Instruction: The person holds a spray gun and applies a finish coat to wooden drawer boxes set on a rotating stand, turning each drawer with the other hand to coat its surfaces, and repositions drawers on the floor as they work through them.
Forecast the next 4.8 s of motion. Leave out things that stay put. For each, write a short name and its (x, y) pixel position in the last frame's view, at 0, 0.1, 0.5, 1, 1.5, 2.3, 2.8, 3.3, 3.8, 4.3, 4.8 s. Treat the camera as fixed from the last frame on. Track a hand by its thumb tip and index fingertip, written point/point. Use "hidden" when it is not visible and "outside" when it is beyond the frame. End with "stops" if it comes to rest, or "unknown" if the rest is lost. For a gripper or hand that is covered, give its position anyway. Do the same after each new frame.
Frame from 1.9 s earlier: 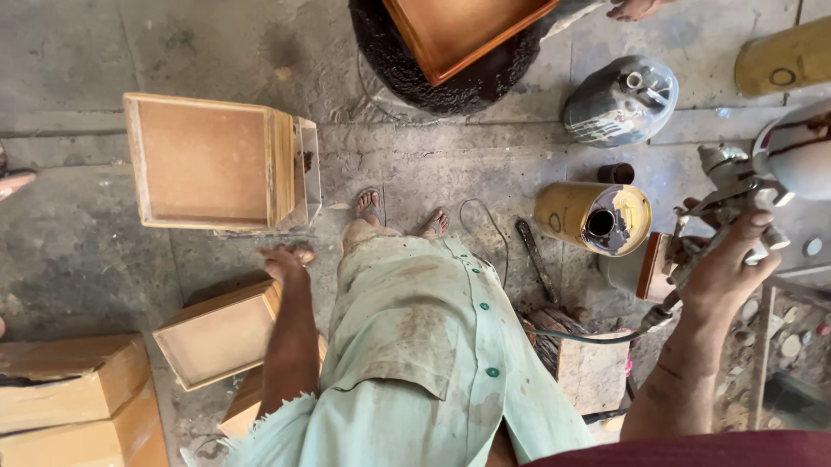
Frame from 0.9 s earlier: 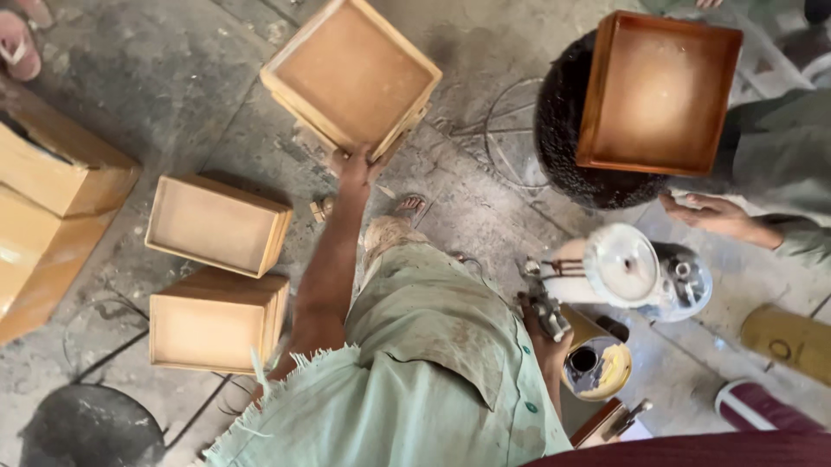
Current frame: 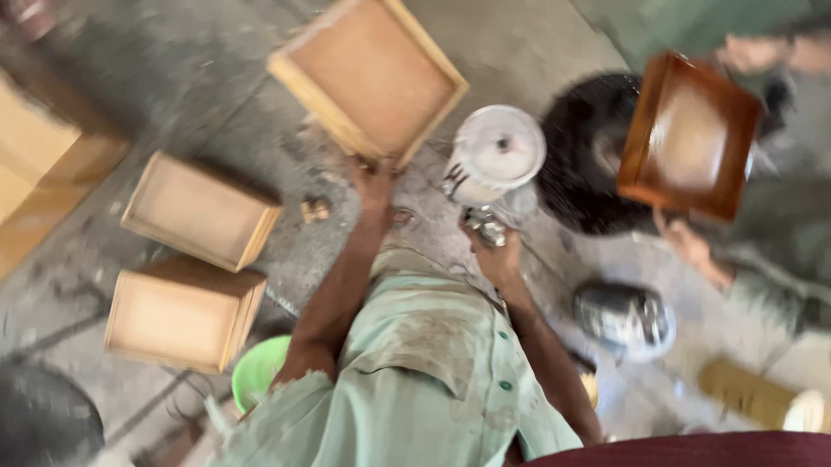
spray gun with white paint cup: (483, 188) (490, 217) (549, 350) (555, 430) outside (655, 399) (748, 421) (723, 314) (772, 308) (734, 329) (737, 335)
square wooden drawer box: (369, 75) (390, 73) (587, 129) (620, 173) (620, 183) (620, 183) (626, 171) (618, 161) (611, 161) (617, 167) (614, 167)
round black rotating stand: (610, 153) (610, 153) (610, 153) (610, 153) (610, 153) (610, 153) (620, 185) (608, 175) (607, 173) (616, 173) (608, 172)
left hand: (391, 159)/(361, 145) (398, 155)/(376, 142) (523, 156)/(513, 135) (575, 162)/(569, 146) (512, 194)/(523, 169) (508, 226)/(529, 197) (513, 201)/(532, 164) (509, 214)/(523, 181) (518, 241)/(526, 214) (511, 223)/(526, 186) (515, 244)/(530, 205)
right hand: (462, 226)/(466, 222) (470, 253)/(476, 247) (507, 352)/(505, 354) (509, 412)/(518, 411) outside/(595, 453) (641, 425)/(609, 386) (729, 452)/(700, 416) (721, 342)/(669, 325) (763, 333)/(721, 316) (719, 359)/(681, 328) (725, 357)/(679, 342)

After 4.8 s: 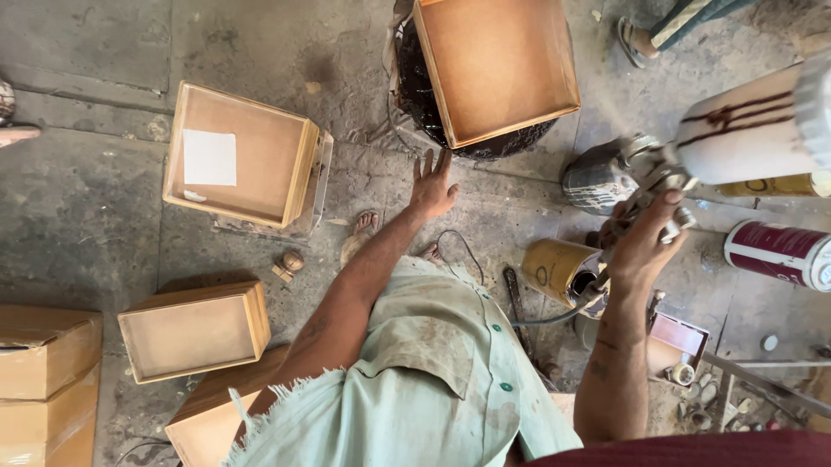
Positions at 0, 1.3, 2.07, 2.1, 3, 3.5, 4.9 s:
spray gun with white paint cup: (682, 162) (600, 282) (677, 285) (672, 289) (609, 293) (691, 259) (657, 235)
square wooden drawer box: (496, 60) (469, 96) (479, 97) (479, 99) (494, 119) (521, 100) (523, 67)
round black rotating stand: (480, 78) (462, 106) (465, 109) (465, 111) (470, 124) (481, 104) (485, 82)
left hand: (460, 186)/(449, 143) (442, 178)/(432, 135) (443, 168)/(441, 150) (436, 167)/(433, 144) (466, 194)/(466, 175) (418, 136)/(400, 97) (411, 147)/(402, 103)
right hand: (679, 193)/(637, 198) (602, 310)/(570, 292) (677, 314)/(649, 296) (671, 319)/(640, 302) (611, 323)/(575, 309) (692, 298)/(672, 274) (645, 270)/(611, 263)

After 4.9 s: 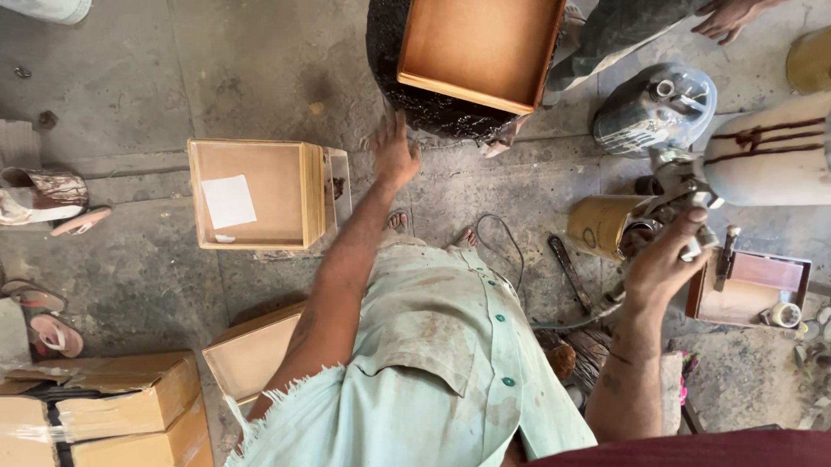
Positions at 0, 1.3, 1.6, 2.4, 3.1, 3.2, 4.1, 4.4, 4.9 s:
spray gun with white paint cup: (708, 175) (716, 174) (728, 255) (668, 262) (635, 207) (592, 203) (524, 207) (524, 201) (514, 171)
square wooden drawer box: (480, 39) (475, 24) (474, 42) (468, 51) stops
round black rotating stand: (457, 62) (461, 58) (454, 67) (440, 52) stops
left hand: (418, 143)/(399, 101) (469, 174)/(444, 127) (458, 179)/(436, 130) (458, 173)/(436, 128) (396, 198)/(392, 193) (380, 220)/(371, 206) (342, 275)/(348, 285) (317, 252)/(327, 262) (292, 225)/(290, 238)
right hand: (699, 220)/(660, 217) (712, 217)/(669, 200) (721, 305)/(692, 281) (673, 300)/(631, 268) (604, 211)/(599, 211) (566, 220)/(564, 219) (499, 93)/(480, 101) (483, 75)/(466, 68) outside

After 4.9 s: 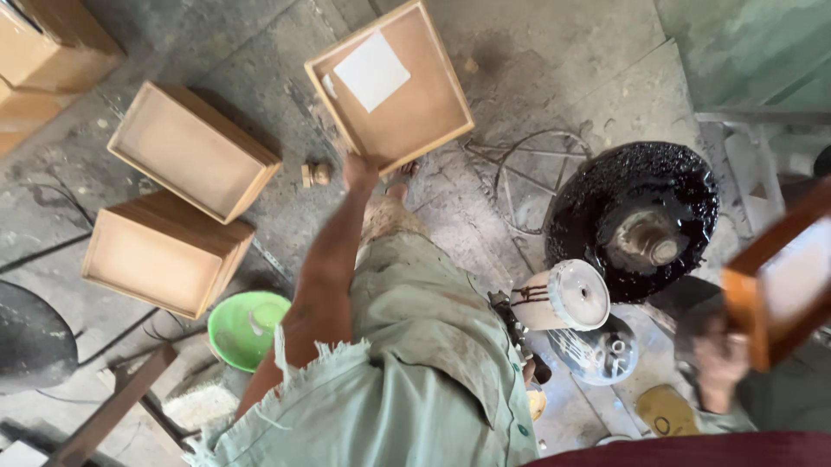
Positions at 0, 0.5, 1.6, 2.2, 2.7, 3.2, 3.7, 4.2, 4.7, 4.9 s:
spray gun with white paint cup: (532, 311) (570, 229) (596, 294) (527, 412) (535, 439) outside outside outside outside outside
square wooden drawer box: (390, 88) (437, 40) (630, 113) (693, 278) (718, 296) (699, 324) (699, 324) (699, 324) (699, 324) (701, 312)
round black rotating stand: (632, 223) (632, 223) (632, 223) (632, 223) (632, 223) (632, 223) (632, 223) (632, 223) (632, 223) (642, 251)
left hand: (378, 140)/(359, 141) (431, 102)/(416, 98) (512, 153)/(520, 118) (601, 229)/(617, 199) (594, 208)/(588, 185) (533, 246)/(549, 205) (536, 249)/(557, 208) (526, 255)/(556, 215) (526, 259)/(556, 225) (525, 259)/(556, 226)
right hand: (755, 314)/(724, 301) (528, 256)/(529, 254) (548, 298)/(545, 297) (491, 408)/(488, 404) (505, 456)/(494, 439) outside outside outside outside outside

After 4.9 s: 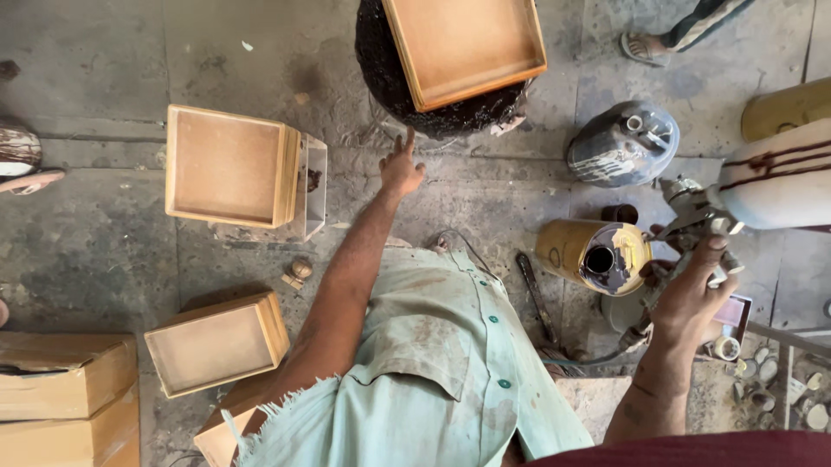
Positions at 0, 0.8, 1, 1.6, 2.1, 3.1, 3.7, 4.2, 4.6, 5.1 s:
spray gun with white paint cup: (727, 205) (646, 80) (689, 58) (675, 65) (713, 47) (702, 228) (659, 241) (732, 215) (678, 259) (629, 242)
square wooden drawer box: (465, 36) (448, 11) (445, 6) outside outside (450, 39) (455, 66) (453, 55) (463, 63) (465, 73)
round black rotating stand: (444, 57) (444, 50) (447, 44) (449, 41) (445, 43) (434, 60) (440, 78) (441, 70) (435, 78) (439, 83)
left hand: (426, 163)/(411, 119) (446, 176)/(436, 130) (463, 169)/(462, 132) (416, 138)/(395, 96) (434, 161)/(418, 118) (435, 165)/(417, 119) (458, 178)/(443, 138) (450, 156)/(447, 135) (449, 169)/(438, 158) (467, 183)/(459, 161)
right hand: (721, 246)/(701, 233) (651, 114)/(614, 124) (685, 105)/(661, 111) (680, 116)/(643, 119) (704, 82)/(662, 102) (698, 258)/(679, 248) (663, 276)/(616, 267) (735, 253)/(741, 250) (679, 301)/(645, 273) (632, 278)/(593, 270)

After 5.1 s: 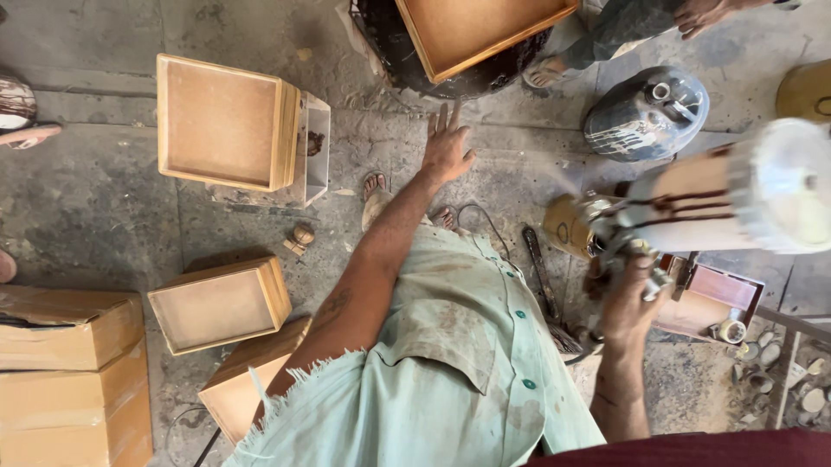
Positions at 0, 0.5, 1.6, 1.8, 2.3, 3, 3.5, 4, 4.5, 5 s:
spray gun with white paint cup: (649, 223) (781, 151) (738, 124) (743, 144) (752, 86) (724, 273) (623, 256) (767, 222) (724, 156) (591, 179)
square wooden drawer box: (478, 21) outside outside outside outside (483, 5) (473, 17) outside outside outside
round black rotating stand: (449, 36) (453, 14) (462, 3) (467, 3) outside (454, 22) (452, 28) (463, 13) outside outside
left hand: (476, 151)/(468, 127) (438, 113)/(407, 72) (430, 105)/(410, 75) (446, 111)/(411, 69) (454, 95)/(441, 90) (409, 86)/(382, 50) (430, 111)/(424, 103) (443, 120)/(439, 111) (446, 118)/(440, 110) (344, 141)/(342, 145)
right hand: (650, 263)/(606, 251) (786, 198)/(759, 175) (730, 165)/(707, 161) (727, 185)/(691, 174) (744, 136)/(684, 140) (712, 306)/(686, 287) (629, 291)/(587, 274) (769, 270)/(739, 253) (734, 201)/(676, 174) (586, 214)/(567, 227)

